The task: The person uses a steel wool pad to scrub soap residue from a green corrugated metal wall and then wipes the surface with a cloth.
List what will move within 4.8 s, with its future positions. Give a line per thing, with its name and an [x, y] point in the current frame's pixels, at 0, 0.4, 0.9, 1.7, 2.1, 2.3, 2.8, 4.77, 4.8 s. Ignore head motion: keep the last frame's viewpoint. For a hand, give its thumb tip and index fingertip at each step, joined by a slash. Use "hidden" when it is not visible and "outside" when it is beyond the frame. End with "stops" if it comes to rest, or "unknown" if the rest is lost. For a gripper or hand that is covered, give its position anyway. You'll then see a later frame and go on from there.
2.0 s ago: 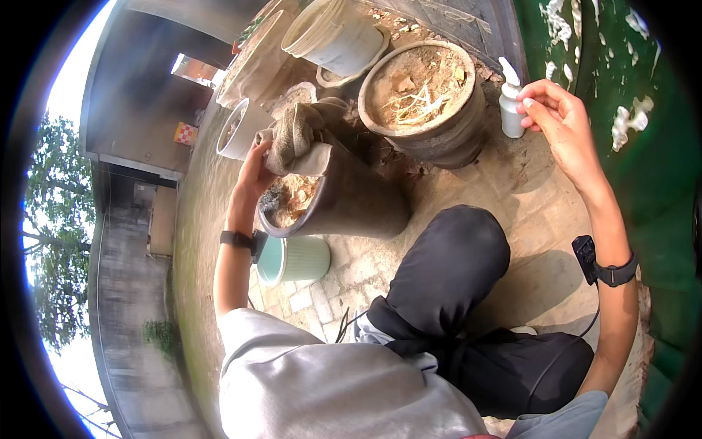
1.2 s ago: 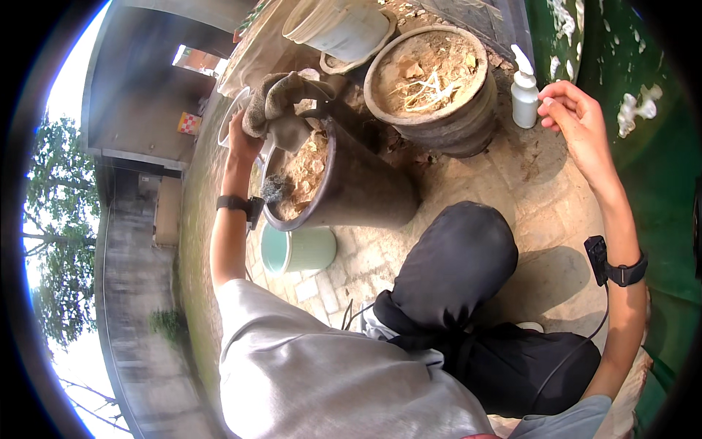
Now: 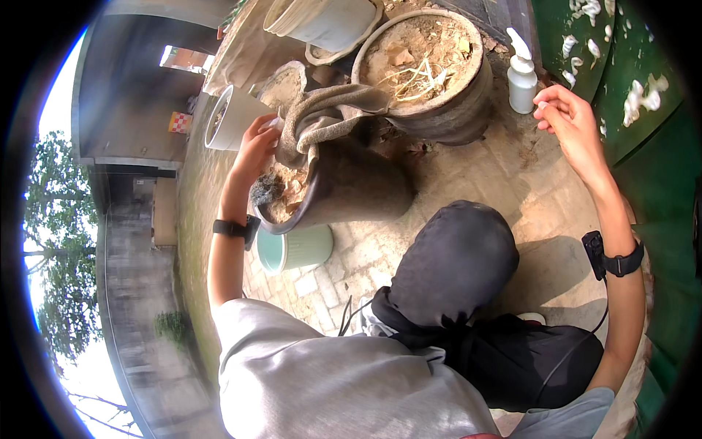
steel wool pad: [264, 190] [264, 190] [226, 150] [644, 178] [642, 179] [681, 167] hidden [674, 152] [674, 158]
green plastic curtain strip: [647, 93] [647, 93] [647, 93] [647, 93] [647, 93] [647, 93] [647, 81] [640, 172] [643, 177]
left hand: [278, 128]/[280, 116] [266, 183]/[253, 171] [225, 156]/[210, 139] [629, 136]/[618, 110] [595, 102]/[595, 77] [619, 115]/[612, 81] [624, 86]/[618, 74] [600, 122]/[602, 121] [601, 125]/[602, 124]
right hand: [541, 103]/[537, 103] [538, 110]/[531, 109] [541, 100]/[538, 97] [654, 178]/[656, 177] [655, 179]/[655, 176] unknown

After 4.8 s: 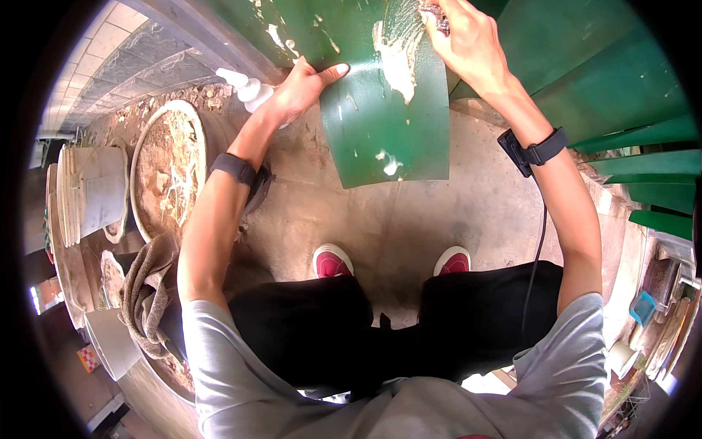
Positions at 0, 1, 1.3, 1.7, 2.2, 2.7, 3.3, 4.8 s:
steel wool pad: [437, 18] outside outside outside outside [386, 42] outside [427, 2]
green plastic curtain strip: [384, 82] outside outside [396, 17] [379, 42] [368, 56] [376, 47] [359, 34]
left hand: [344, 70]/[346, 66] [321, 79]/[323, 64] [322, 78]/[322, 62] [351, 70]/[354, 62] [349, 74]/[351, 64] [338, 66]/[341, 61] [342, 70]/[345, 62] [332, 63]/[335, 58]
right hand: [429, 18]/[426, 3] [415, 8]/outside [407, 11]/outside outside outside [402, 50]/[395, 42] outside [421, 9]/outside

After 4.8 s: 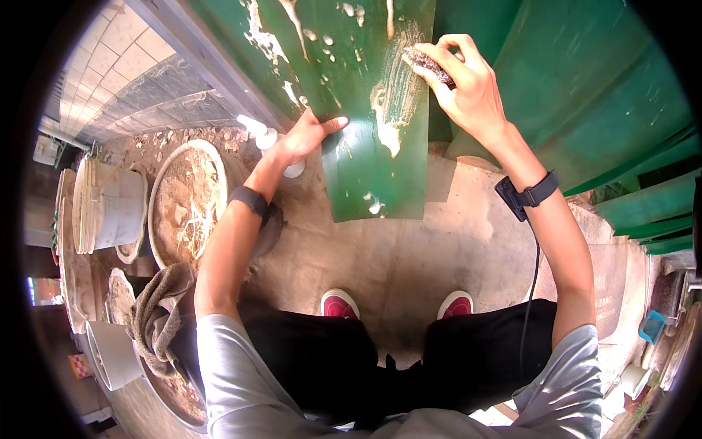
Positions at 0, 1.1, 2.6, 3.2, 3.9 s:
steel wool pad: [428, 65] [428, 94] [424, 89] [407, 125] [394, 120]
green plastic curtain strip: [371, 99] [368, 96] [375, 105] [381, 109] [380, 111]
right hand: [423, 71]/[423, 50] [427, 77]/[420, 70] [427, 97]/[423, 79] [403, 127]/[407, 118] [392, 122]/[392, 109]

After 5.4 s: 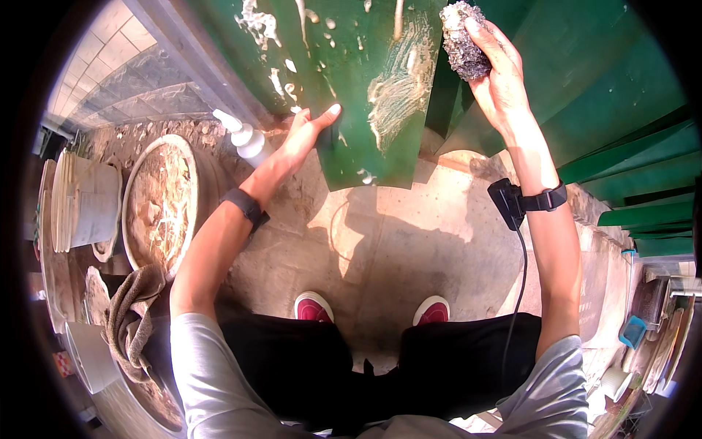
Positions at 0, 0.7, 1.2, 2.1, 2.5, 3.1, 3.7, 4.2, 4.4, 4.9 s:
steel wool pad: [464, 42] [420, 61] [448, 41] [440, 58] [410, 79] [431, 40] [358, 90] [391, 58] [413, 59] [365, 96]
green plastic curtain strip: [371, 82] [390, 100] [393, 108] [367, 80] [369, 98] [374, 92] [358, 65] [365, 80] [377, 82] [367, 72]
left hand: [338, 107]/[342, 113] [376, 147]/[377, 127] [381, 149]/[382, 130] [340, 135]/[349, 116] [337, 138]/[341, 118] [350, 142]/[356, 127] [355, 144]/[361, 122] [355, 147]/[362, 127] [363, 146]/[370, 125] [361, 146]/[367, 125]
right hand: [476, 26]/[462, 17] [407, 60]/[416, 46] [430, 40]/[438, 26] [445, 39]/[435, 37] [403, 80]/[408, 65] [418, 37]/[427, 26] [362, 90]/[364, 75] [388, 60]/[393, 47] [404, 55]/[410, 43] [361, 99]/[364, 86]

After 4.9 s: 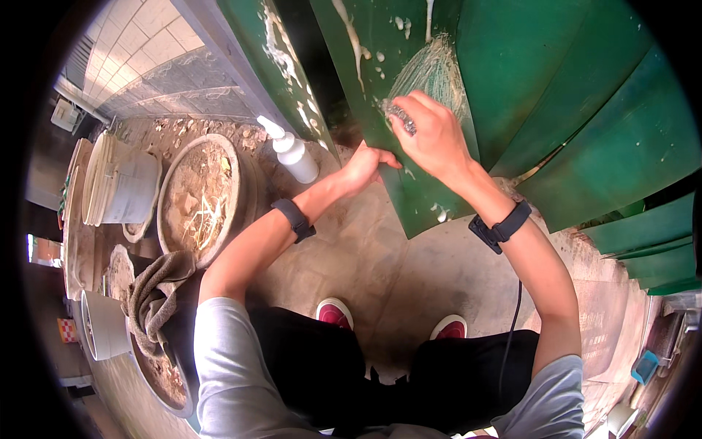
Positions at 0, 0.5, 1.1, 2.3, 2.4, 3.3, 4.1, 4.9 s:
steel wool pad: [400, 117] [450, 68] [463, 73] [462, 51] [461, 51] [479, 51] [500, 36] [424, 63]
green plastic curtain strip: [404, 93] [413, 110] [396, 83] [399, 73] [401, 75] [407, 78] [406, 77] [410, 87]
left hand: [395, 164]/[401, 144] [398, 166]/[407, 149] [378, 121]/[384, 120] [333, 83]/[360, 79] [336, 82]/[365, 80] [341, 81]/[378, 83] [338, 80]/[372, 83] [346, 79]/[388, 85]
right hand: [397, 119]/[400, 107] [444, 65]/[450, 55] [471, 58]/[462, 53] [447, 52]/[458, 33] [446, 53]/[456, 34] [467, 48]/[476, 34] [488, 28]/[498, 12] [420, 66]/[419, 49]

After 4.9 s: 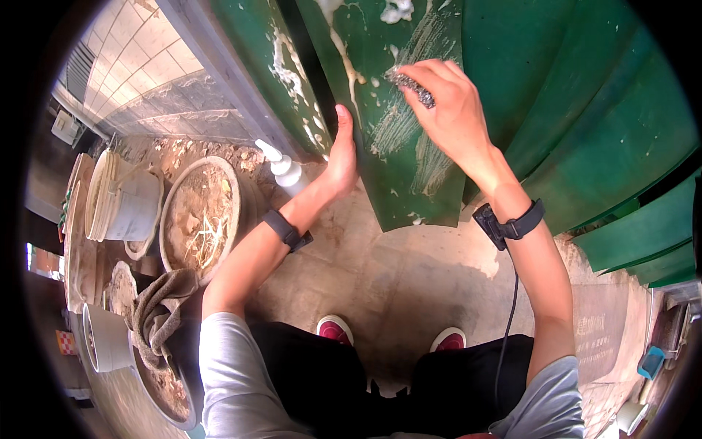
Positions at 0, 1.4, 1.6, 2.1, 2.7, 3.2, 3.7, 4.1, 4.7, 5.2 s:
steel wool pad: [411, 87] [442, 80] [445, 79] [453, 76] [457, 90] [418, 123] [418, 128] [412, 133] [412, 128] [417, 143]
green plastic curtain strip: [399, 110] [386, 95] [391, 98] [395, 97] [388, 86] [386, 94] stops
left hand: [339, 104]/[380, 108] [328, 96]/[358, 103] [330, 97]/[358, 103] [327, 98]/[353, 101] [346, 112]/[347, 109] [348, 126]/[334, 112] [352, 132]/[349, 122] [377, 130]/[375, 130] [424, 153]/[426, 152] [391, 130]/[392, 148]
right hand: [408, 90]/[406, 73] [454, 57]/[437, 53] [458, 56]/[441, 53] [467, 54]/[452, 48] [464, 74]/[463, 79] [429, 104]/[423, 106] [428, 108]/[422, 112] [427, 109]/[418, 114] [421, 121]/[419, 126] [431, 121]/[423, 125]

